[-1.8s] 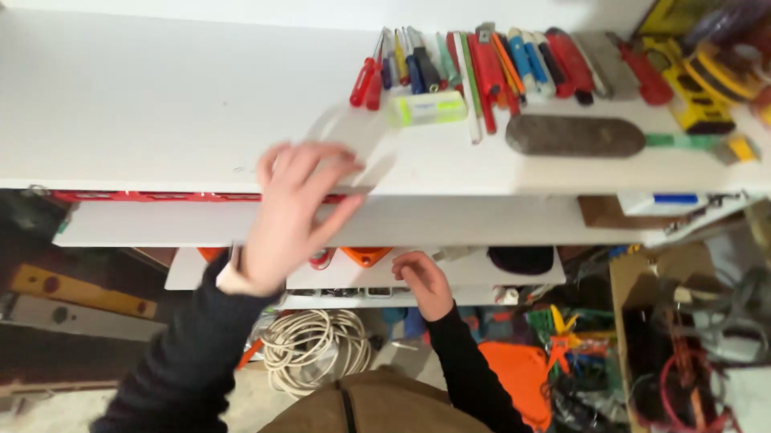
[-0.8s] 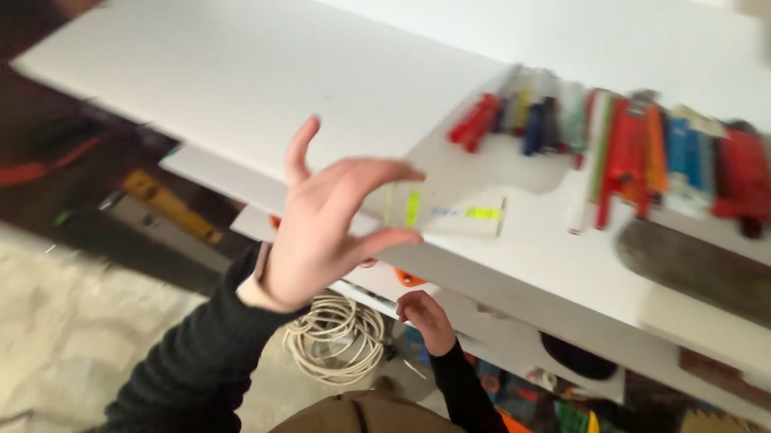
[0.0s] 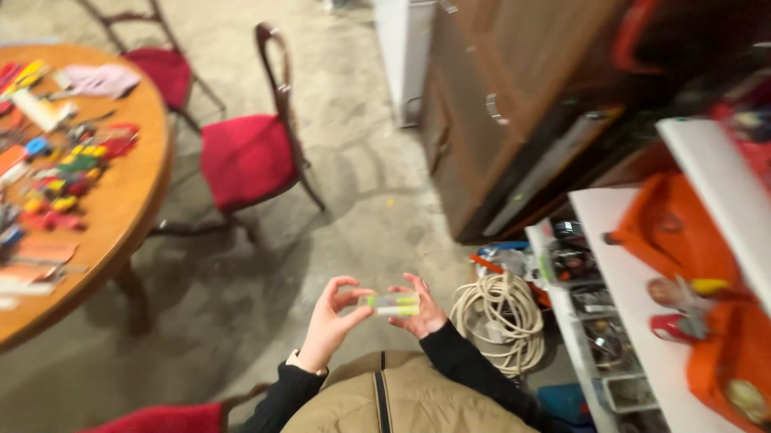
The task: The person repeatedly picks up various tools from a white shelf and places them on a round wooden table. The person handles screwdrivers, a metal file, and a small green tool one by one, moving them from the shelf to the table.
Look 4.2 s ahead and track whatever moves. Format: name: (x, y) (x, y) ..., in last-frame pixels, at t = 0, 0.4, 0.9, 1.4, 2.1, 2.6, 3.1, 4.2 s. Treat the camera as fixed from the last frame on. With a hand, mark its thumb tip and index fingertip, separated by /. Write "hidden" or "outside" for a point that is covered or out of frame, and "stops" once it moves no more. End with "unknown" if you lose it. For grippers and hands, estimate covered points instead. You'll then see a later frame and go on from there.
small clear spirit level with green vials: (390, 304) (276, 314) (200, 268) (132, 226) (34, 209) (30, 201) (27, 196) hidden
left hand: (373, 309)/(357, 288) (264, 327)/(238, 313) (181, 280)/(172, 274) (127, 244)/(124, 248) (41, 217)/(38, 228) (45, 209)/(44, 218) (67, 205)/(64, 204) (323, 208)/(330, 207)
right hand: (418, 278)/(405, 277) (302, 292)/(297, 294) (219, 250)/(220, 253) (187, 180)/(186, 189) (139, 164)/(142, 170) (156, 178)/(158, 183) (153, 169)/(152, 173) (367, 271)/(370, 264)

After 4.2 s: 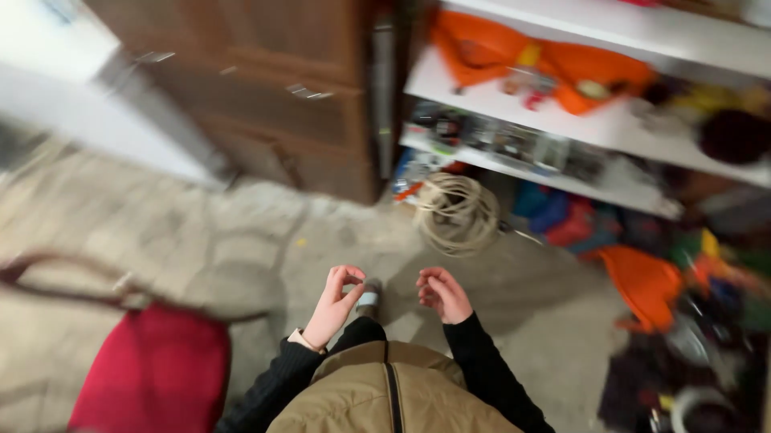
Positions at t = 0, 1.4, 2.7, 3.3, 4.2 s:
orange-red screwdriver with bare steel shaft: hidden outside outside (558, 65) (334, 329)
left hand: (360, 287)/(362, 279) outside outside (504, 121)/(515, 130) (361, 335)/(354, 327)
right hand: (430, 278)/(423, 272) outside outside (535, 89)/(510, 81) (339, 328)/(336, 347)

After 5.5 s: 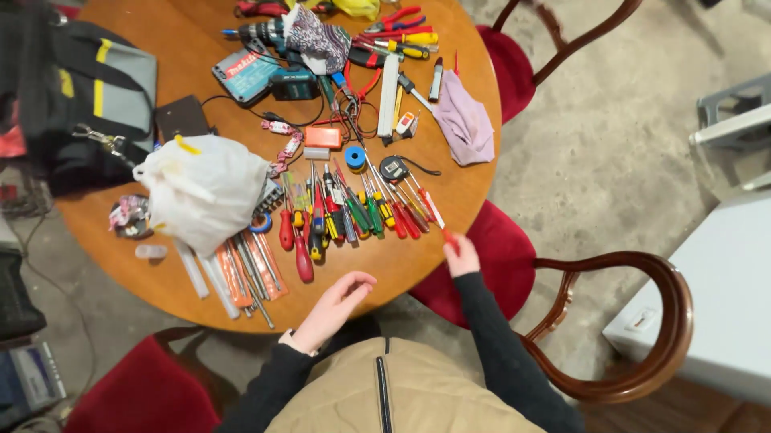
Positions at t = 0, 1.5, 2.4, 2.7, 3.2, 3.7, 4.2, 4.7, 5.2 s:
orange-red screwdriver with bare steel shaft: (448, 237) (442, 185) stops
left hand: (366, 287)/(375, 279) (474, 349)/(480, 353) outside outside outside unknown
right hand: (445, 243)/(451, 235) outside outside outside outside unknown

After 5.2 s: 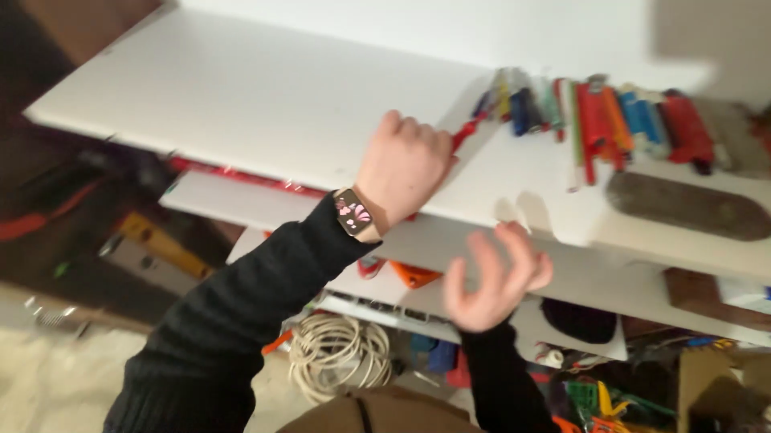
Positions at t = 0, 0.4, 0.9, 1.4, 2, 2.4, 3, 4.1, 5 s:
red screwdriver with insulated shaft: (464, 133) (267, 257) outside outside outside outside outside outside hidden
left hand: (450, 156)/(435, 152) (277, 257)/(257, 261) outside outside outside outside outside outside outside
right hand: (462, 256)/(473, 236) outside outside outside outside outside outside outside outside

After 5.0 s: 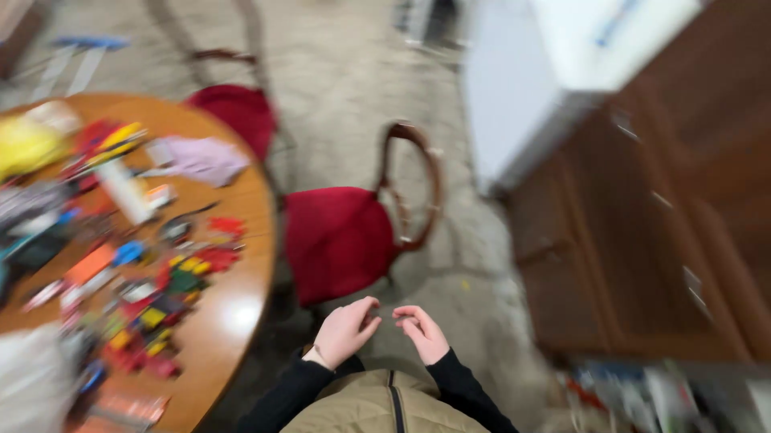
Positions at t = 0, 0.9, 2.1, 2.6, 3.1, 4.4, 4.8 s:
left hand: (379, 322)/(377, 311) outside unknown
right hand: (404, 321)/(395, 313) outside outside outside outside outside outside

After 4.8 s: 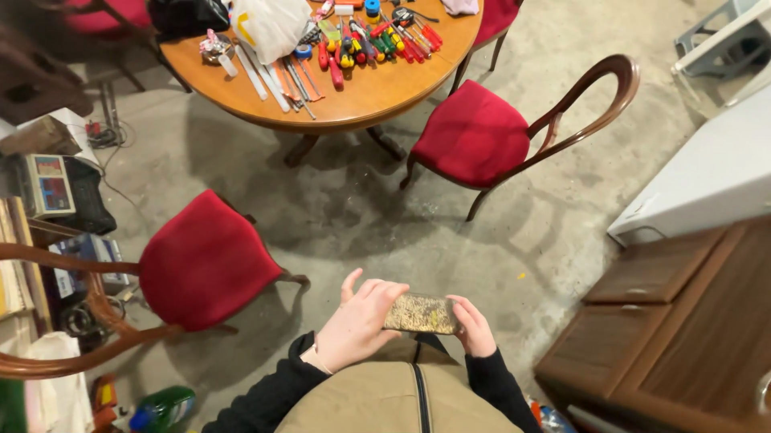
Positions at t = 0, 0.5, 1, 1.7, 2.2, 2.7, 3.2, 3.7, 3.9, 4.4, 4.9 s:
worn oblong metal case: (416, 314) (461, 239) (445, 149) (427, 23) (423, 21) (423, 21) (423, 21) hidden hidden hidden hidden
left hand: (397, 338)/(404, 291) (440, 272)/(445, 223) (422, 165)/(417, 119) (445, 31)/(452, 25) (451, 24)/(455, 27) (478, 94)/(482, 92) (528, 199)/(585, 224) (550, 416)/outside outside outside outside
right hand: (454, 306)/(444, 300) (477, 250)/(470, 249) (474, 178)/(468, 181) (430, 65)/(436, 83) (432, 90)/(439, 93) (468, 36)/(471, 27) (545, 195)/(571, 190) (576, 380)/(612, 416) outside outside outside

